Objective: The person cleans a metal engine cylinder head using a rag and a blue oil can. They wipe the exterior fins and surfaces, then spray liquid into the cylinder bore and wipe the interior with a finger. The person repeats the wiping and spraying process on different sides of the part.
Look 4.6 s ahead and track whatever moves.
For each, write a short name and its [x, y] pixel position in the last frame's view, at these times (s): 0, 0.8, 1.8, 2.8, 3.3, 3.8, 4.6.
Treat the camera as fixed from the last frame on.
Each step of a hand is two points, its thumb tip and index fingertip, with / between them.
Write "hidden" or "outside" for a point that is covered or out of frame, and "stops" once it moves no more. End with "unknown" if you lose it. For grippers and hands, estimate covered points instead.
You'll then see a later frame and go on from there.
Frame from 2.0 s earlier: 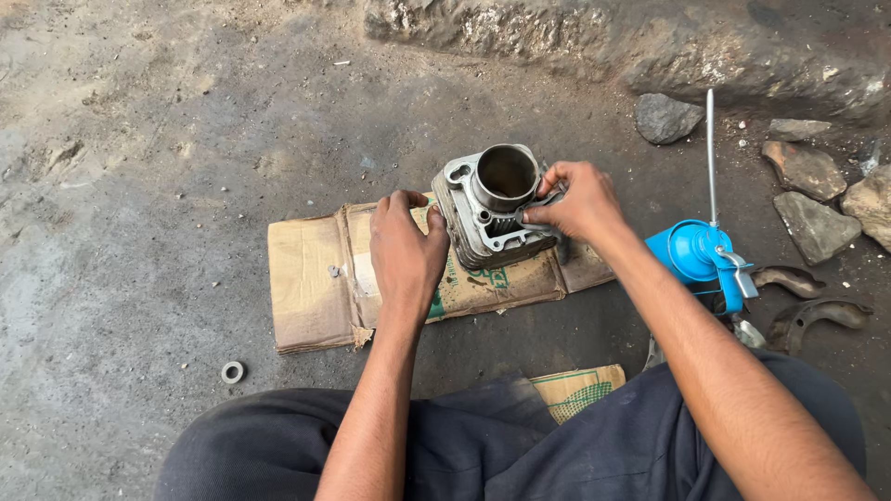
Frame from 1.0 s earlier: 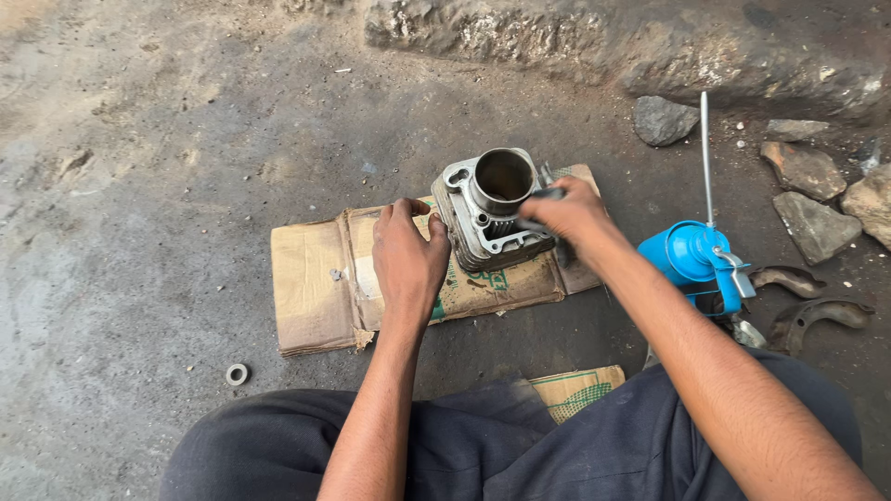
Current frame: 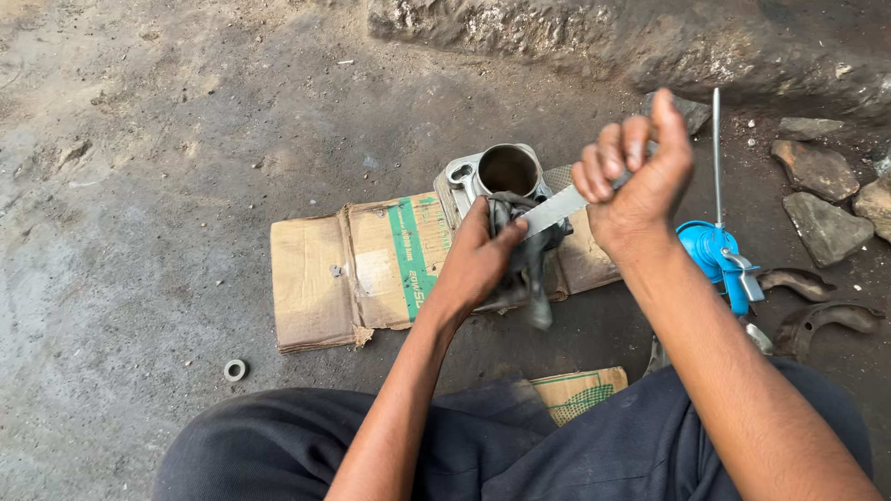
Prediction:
finned metal engine cylinder: [493, 185] [493, 185] [514, 214] [524, 204] [528, 201] [538, 204] [465, 227]
grey rag: [526, 244] [427, 202] [455, 203] [507, 219] [632, 285] [594, 267] [548, 269]
flat hacksaw blade scraper: [568, 203] [597, 226] [587, 227] [630, 263] [599, 289] stops
left hand: [518, 215]/[513, 212] [434, 200]/[421, 200] [468, 209]/[448, 203] [522, 218]/[508, 202] [542, 225]/[486, 170] [554, 207]/[507, 154] [476, 190]/[434, 175]
right hand: [667, 89]/[638, 160] [628, 231]/[616, 215] [601, 245]/[593, 226] [602, 211]/[608, 203] [647, 240]/[651, 224] [614, 226]/[639, 233] [535, 227]/[541, 218]

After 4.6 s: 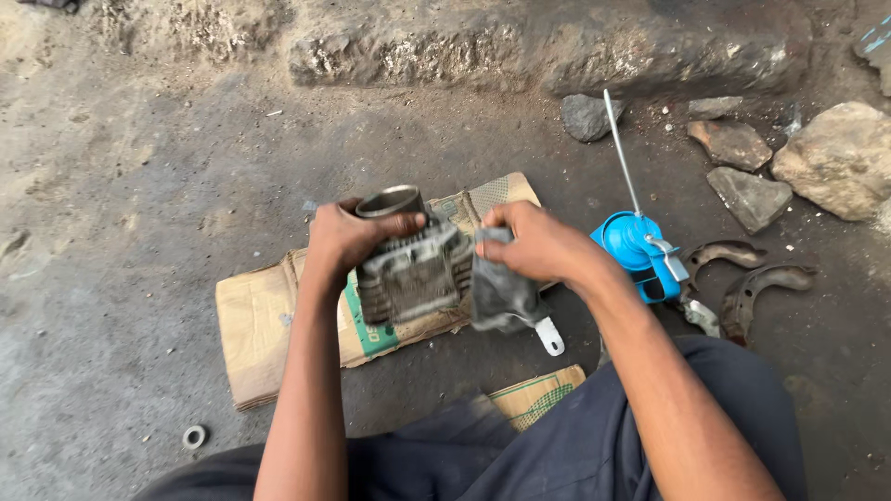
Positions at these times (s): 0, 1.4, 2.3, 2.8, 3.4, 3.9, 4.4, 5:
finned metal engine cylinder: [411, 262] [420, 232] [426, 229] [426, 228] [419, 231] [427, 216] [421, 231] [434, 223]
grey rag: [501, 289] [475, 271] [497, 264] [504, 272] [483, 271] [431, 309] [462, 292] [546, 235]
left hand: [413, 225]/[375, 213] [417, 197]/[372, 175] [420, 190]/[371, 176] [419, 191]/[372, 175] [345, 177]/[373, 184] [329, 208]/[386, 193] [374, 234]/[406, 226] [429, 225]/[407, 217]
right hand: [481, 250]/[488, 239] [469, 237]/[454, 223] [501, 220]/[489, 210] [501, 220]/[490, 215] [472, 239]/[467, 225] [410, 265]/[408, 255] [449, 221]/[447, 214] [671, 241]/[699, 248]

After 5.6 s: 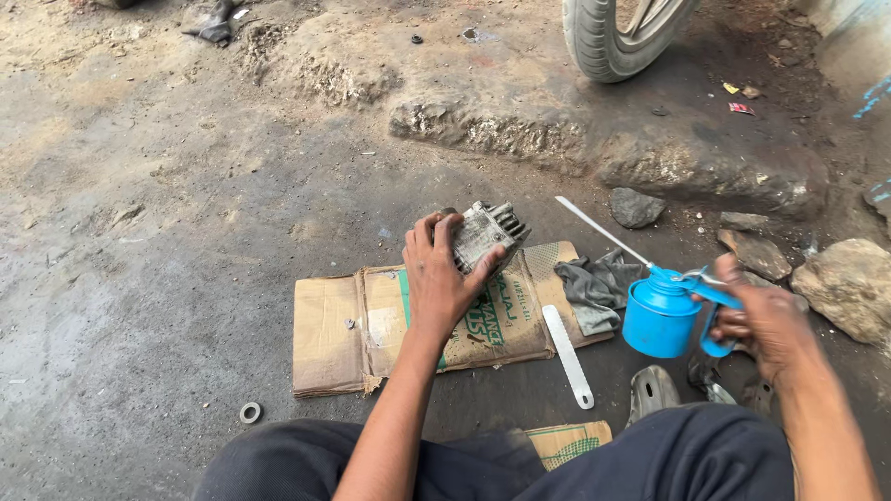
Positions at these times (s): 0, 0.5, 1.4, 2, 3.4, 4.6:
blue oil can with long spout: [661, 312] [625, 309] [634, 314] [635, 313] [688, 301] [688, 301]
left hand: [498, 253]/[459, 221] [487, 275]/[475, 215] [492, 271]/[479, 219] [493, 272]/[479, 219] [480, 282]/[473, 209] [475, 294]/[451, 200]
right hand: [731, 269]/[718, 305] [678, 275]/[675, 303] [693, 287]/[679, 301] [699, 286]/[683, 302] [724, 289]/[758, 283] [496, 254]/[500, 207]

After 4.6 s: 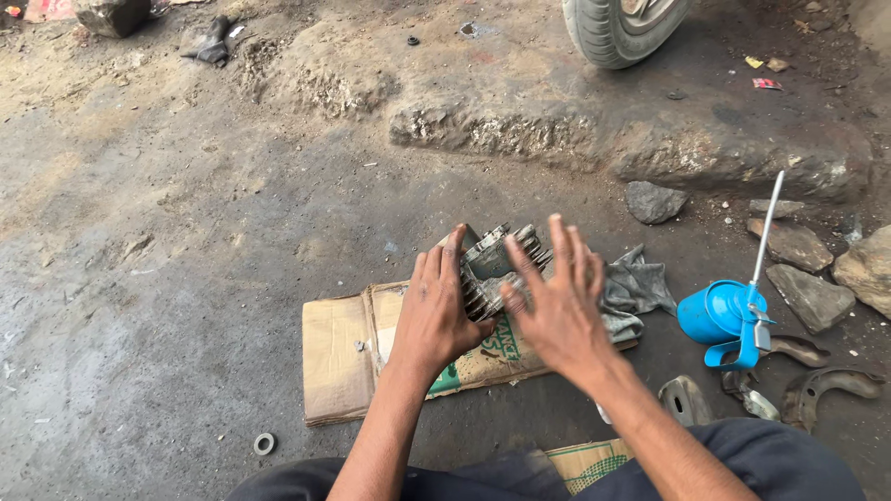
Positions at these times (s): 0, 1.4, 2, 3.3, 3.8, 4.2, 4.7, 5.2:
left hand: [484, 323]/[452, 227] [491, 300]/[449, 220] [491, 307]/[452, 222] [497, 318]/[450, 222] [489, 321]/[468, 230] [493, 311]/[461, 221] [495, 303]/[435, 212] [496, 320]/[445, 221]
right hand: [503, 282]/[505, 229] [496, 321]/[489, 282] [493, 324]/[495, 290] [521, 306]/[526, 264] [507, 298]/[506, 251] [496, 317]/[479, 272] [524, 322]/[511, 273] [588, 291]/[597, 299]

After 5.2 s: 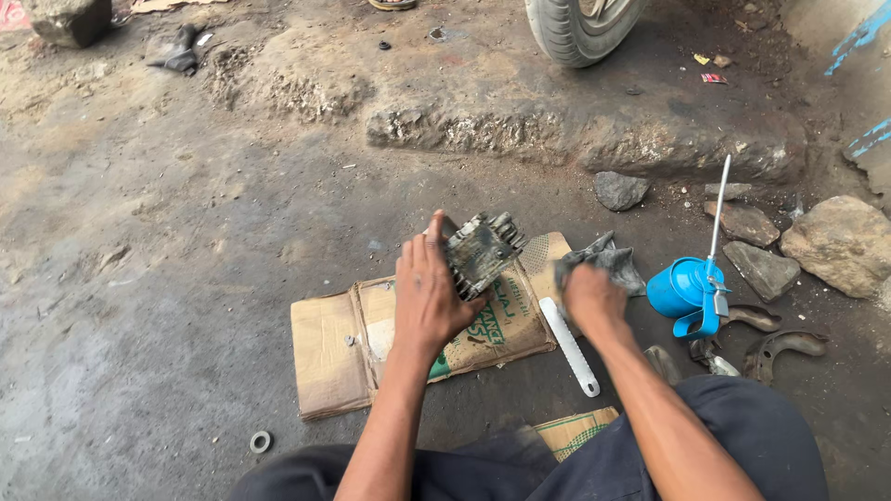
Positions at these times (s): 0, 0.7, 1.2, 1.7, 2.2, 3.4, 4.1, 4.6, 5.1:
grey rag: [601, 264] [478, 299] [481, 281] [492, 272] [497, 253] [500, 289] [522, 284] [516, 278] [504, 280]
left hand: [482, 306]/[432, 212] [476, 300]/[433, 225] [466, 302]/[436, 227] [467, 299]/[444, 229] [472, 292]/[439, 230] [475, 287]/[423, 217] [482, 300]/[421, 222] [480, 305]/[427, 223] [475, 299]/[430, 221]
right hand: [568, 280]/[577, 288] [486, 325]/[488, 299] [476, 354]/[479, 297] [465, 344]/[477, 272] [456, 321]/[471, 260] [472, 333]/[488, 284] [488, 311]/[532, 271] [493, 297]/[524, 263] [477, 312]/[500, 272]

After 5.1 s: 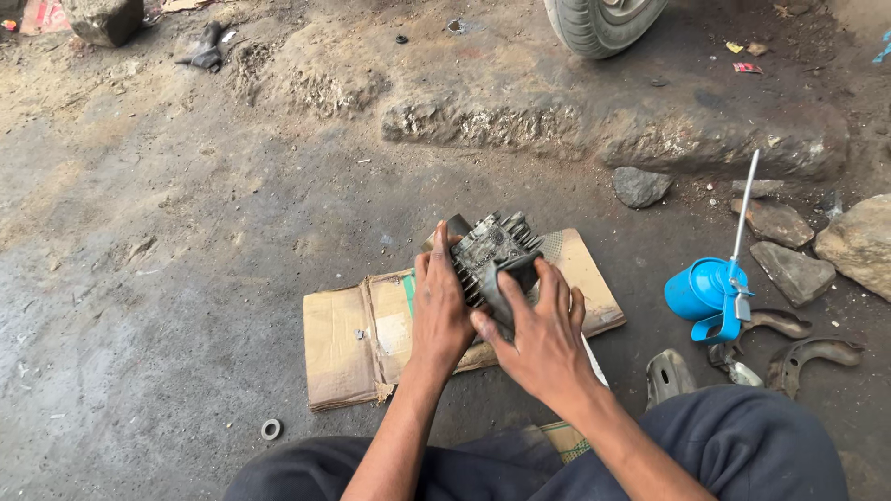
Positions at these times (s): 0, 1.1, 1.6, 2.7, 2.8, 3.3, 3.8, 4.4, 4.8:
finned metal engine cylinder: [487, 250] [498, 256] [512, 271] [497, 250] [493, 248] [482, 246] [484, 255] [491, 251] [494, 257]
grey rag: [508, 281] [499, 259] [548, 322] [512, 268] [503, 269] [492, 306] [505, 305] [490, 272] [490, 271]
left hand: [482, 298]/[435, 218] [482, 306]/[460, 231] [491, 335]/[494, 242] [487, 299]/[445, 214] [486, 300]/[440, 213] [476, 301]/[426, 206] [483, 306]/[432, 209] [475, 316]/[451, 219] [475, 319]/[464, 223]
right hand: [483, 312]/[508, 271] [486, 306]/[504, 252] [577, 272]/[595, 274] [507, 328]/[482, 276] [518, 347]/[481, 285] [524, 298]/[487, 273] [523, 266]/[517, 257] [495, 302]/[487, 292] [483, 304]/[478, 291]

